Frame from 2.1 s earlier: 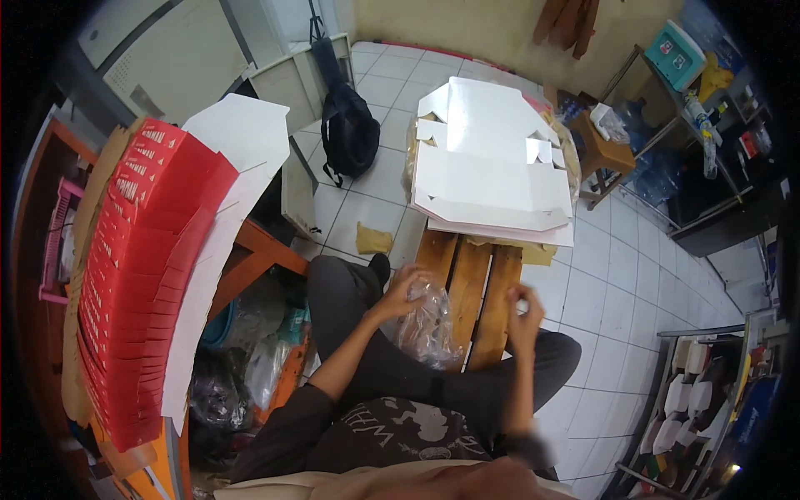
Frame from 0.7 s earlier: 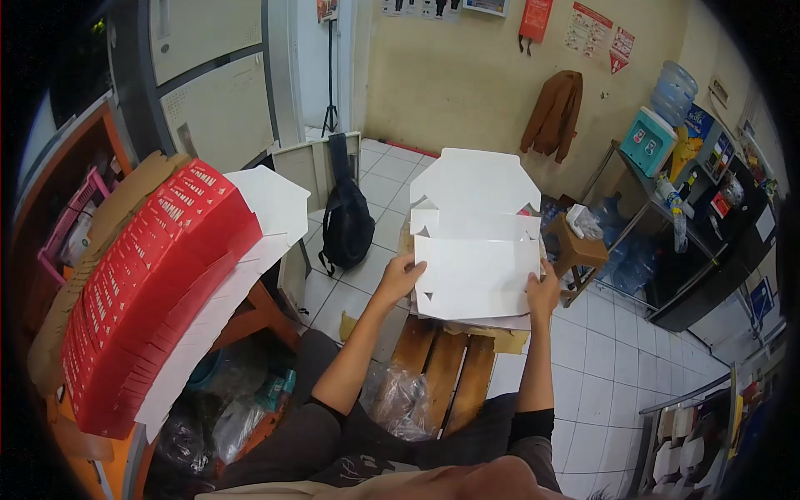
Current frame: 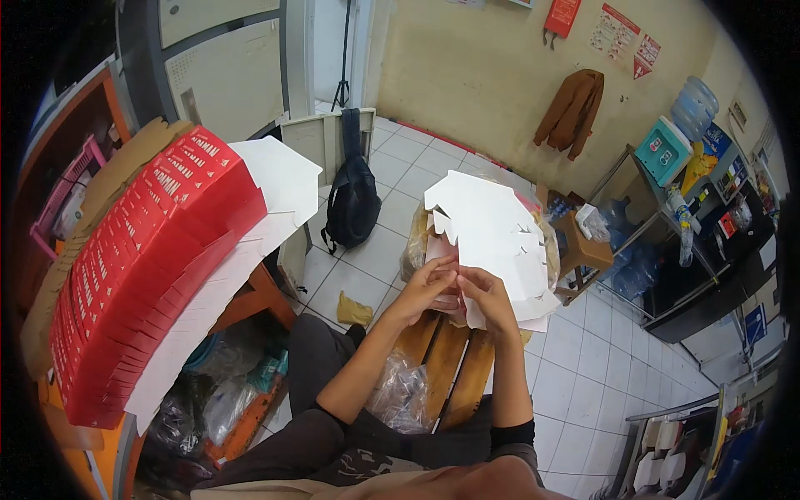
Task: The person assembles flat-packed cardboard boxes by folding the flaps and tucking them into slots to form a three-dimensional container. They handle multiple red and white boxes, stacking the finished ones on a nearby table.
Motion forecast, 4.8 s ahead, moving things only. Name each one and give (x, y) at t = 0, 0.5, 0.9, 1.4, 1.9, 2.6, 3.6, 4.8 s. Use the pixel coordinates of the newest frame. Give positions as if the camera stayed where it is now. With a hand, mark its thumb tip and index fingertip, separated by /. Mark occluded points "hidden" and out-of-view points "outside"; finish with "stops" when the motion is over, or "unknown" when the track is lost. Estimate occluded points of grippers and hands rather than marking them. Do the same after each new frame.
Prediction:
red and white cardboard box: (494, 250) (484, 253) (454, 260) (378, 362) (374, 358) (355, 343) (376, 341) (400, 357)
left hand: (453, 274)/(454, 260) (458, 269)/(469, 277) (419, 306)/(431, 316) (348, 396)/(345, 405) (377, 377)/(377, 362) (331, 321)/(343, 319) (372, 330)/(383, 329) (349, 324)/(376, 332)
right hand: (461, 279)/(457, 274) (474, 283)/(463, 279) (515, 312)/(535, 298) (418, 401)/(416, 383) (394, 384)/(380, 373) outside/(534, 440) (452, 416)/(466, 361) (421, 386)/(417, 367)

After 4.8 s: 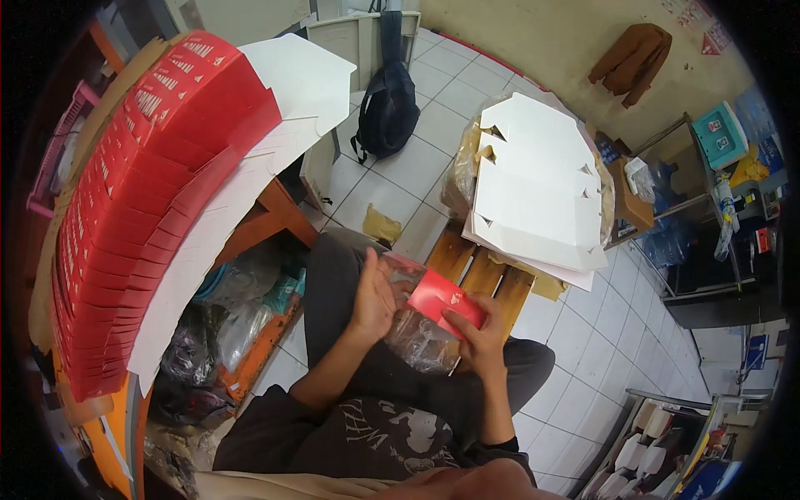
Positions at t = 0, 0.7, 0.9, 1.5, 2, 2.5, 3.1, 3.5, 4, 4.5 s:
red and white cardboard box: (431, 296) (411, 285) (415, 291) (441, 306) (433, 328) (441, 307) (444, 323) (466, 318) (457, 327) (470, 314)
left hand: (376, 253)/(407, 263) (420, 300)/(421, 307) (434, 304)/(435, 312) (425, 355)/(425, 349) (431, 348)/(431, 349) (445, 330)/(460, 315) (438, 329)/(439, 306) (430, 356)/(441, 334) (414, 368)/(427, 311) (436, 265)/(437, 252)
right hand: (449, 328)/(448, 308) (444, 321)/(442, 328) (445, 328)/(441, 330) (482, 323)/(482, 310) (480, 345)/(485, 338) (456, 348)/(460, 339) (462, 345)/(472, 359) (445, 358)/(459, 369) (443, 349)/(446, 340) (489, 241)/(497, 223)

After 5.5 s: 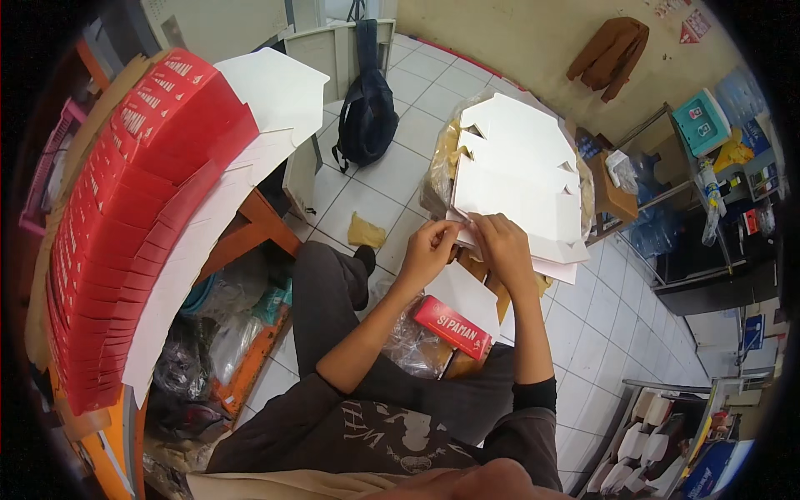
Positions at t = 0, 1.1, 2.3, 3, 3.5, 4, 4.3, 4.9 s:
red and white cardboard box: (519, 177) (520, 180) (460, 214) (398, 286) (374, 302) (369, 279) (384, 277) (406, 283)
left hand: (454, 228)/(456, 231) (450, 228)/(458, 234) (408, 255)/(419, 266) (360, 298)/(358, 301) (386, 299)/(379, 281) (354, 260)/(374, 259) (375, 281)/(395, 285) (365, 287)/(368, 296)
right hand: (474, 238)/(477, 219) (468, 241)/(473, 221) (492, 304)/(508, 293) (435, 322)/(433, 307) (406, 330)/(403, 291) (406, 349)/(392, 324) (390, 332)/(391, 298) (431, 334)/(427, 333)

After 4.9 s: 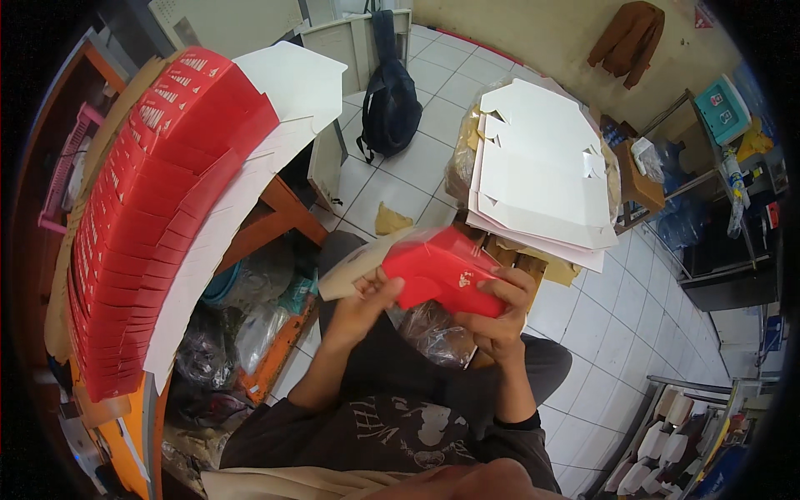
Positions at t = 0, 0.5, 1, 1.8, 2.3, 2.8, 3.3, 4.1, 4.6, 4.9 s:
red and white cardboard box: (489, 304) (489, 304) (489, 304) (489, 304) (489, 304) (489, 304) (489, 304) (491, 305) (456, 272) (454, 270)
red and white cardboard box: (431, 269) (433, 265) (387, 294) (381, 309) (391, 294) (414, 279) (423, 269) (579, 367) (492, 300) (479, 298)
left hand: (390, 273)/(393, 282) (419, 344)/(426, 300) (398, 325)/(400, 317) (379, 319)/(394, 299) (377, 297)/(372, 275) (389, 317)/(386, 297) (414, 352)/(398, 283) (506, 340)/(511, 315) (461, 285)/(438, 246) (448, 280)/(430, 255)
right hand: (456, 321)/(452, 319) (461, 294)/(453, 300) (417, 330)/(419, 298) (407, 323)/(407, 311) (417, 298)/(440, 310) (411, 322)/(434, 335) (392, 319)/(404, 322) (575, 419)/(575, 420) (488, 340)/(488, 339) (471, 338)/(470, 339)

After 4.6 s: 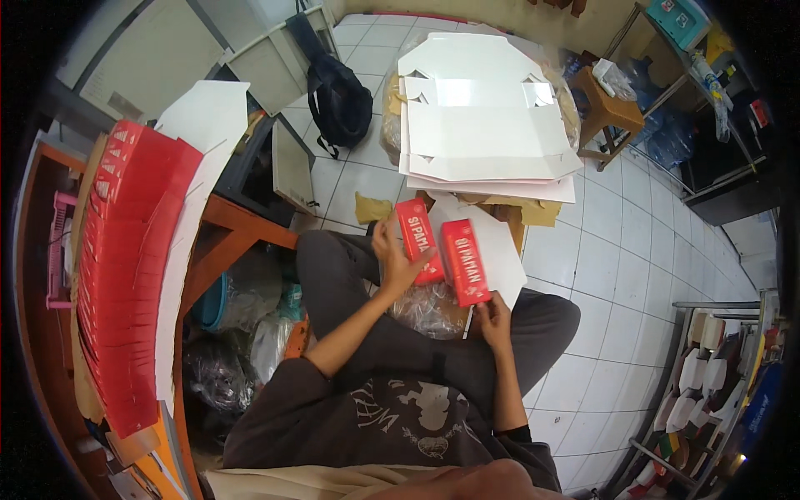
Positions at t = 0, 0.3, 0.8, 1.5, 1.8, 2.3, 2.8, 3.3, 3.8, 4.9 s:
red and white cardboard box: (422, 240) (426, 239) (418, 240) (420, 255) (419, 257) (412, 254) (411, 250) (412, 256) (221, 306) (61, 357)
red and white cardboard box: (475, 260) (461, 261) (472, 264) (456, 250) (450, 253) (442, 251) (442, 245) (441, 255) (286, 266) (76, 326)
left hand: (436, 252)/(402, 219) (423, 250)/(404, 230) (412, 248)/(419, 245) (417, 275)/(420, 268) (412, 279)/(414, 264) (408, 270)/(411, 261) (410, 270)/(420, 266) (403, 278)/(408, 265) (210, 365)/(204, 279) (80, 378)/(62, 405)
right hand: (480, 302)/(480, 301) (461, 303)/(461, 304) (477, 305)/(476, 303) (448, 290)/(454, 285) (438, 292)/(443, 287) (450, 293)/(447, 285) (444, 293)/(446, 287) (434, 311)/(435, 303) (456, 283)/(457, 268) (488, 178)/(484, 157)

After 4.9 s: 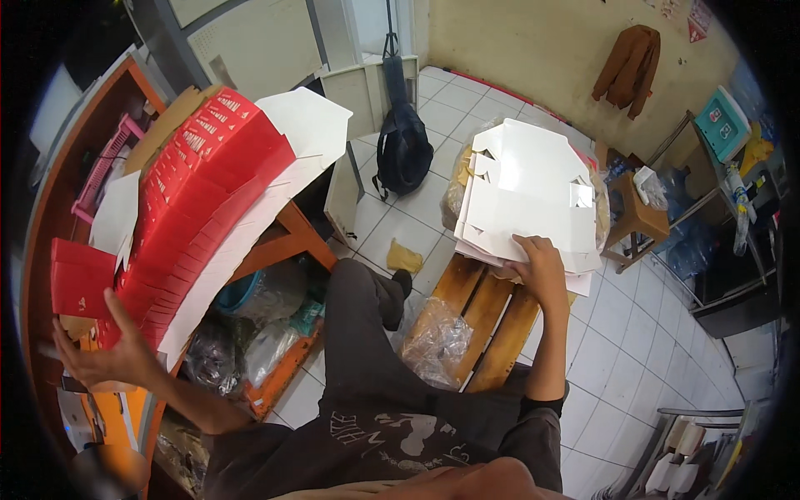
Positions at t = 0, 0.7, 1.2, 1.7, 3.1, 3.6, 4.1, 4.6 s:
red and white cardboard box: (85, 269) (79, 245) (88, 228) (88, 227) (84, 205) (296, 337) (446, 324) (458, 335)
red and white cardboard box: (108, 250) (102, 231) (110, 215) (112, 213) (105, 174) (370, 337) (469, 329) (479, 335)
flat red and white box blank: (531, 197) (601, 181) (669, 253) (569, 187) (531, 194) (534, 194) (573, 170) (387, 226)
left hand: (89, 298)/(57, 311) (36, 283)/(55, 281) (52, 230)/(67, 226) (52, 223)/(77, 224) (49, 211)/(77, 191) (255, 345)/(282, 300) (431, 324)/(414, 299) (361, 294)/(398, 281)
right hand: (516, 258)/(517, 240) (594, 251)/(600, 239) (625, 320)/(635, 317) (537, 260)/(536, 247) (479, 261)/(486, 237) (496, 239)/(498, 232) (594, 226)/(600, 214) (387, 368)/(389, 341)

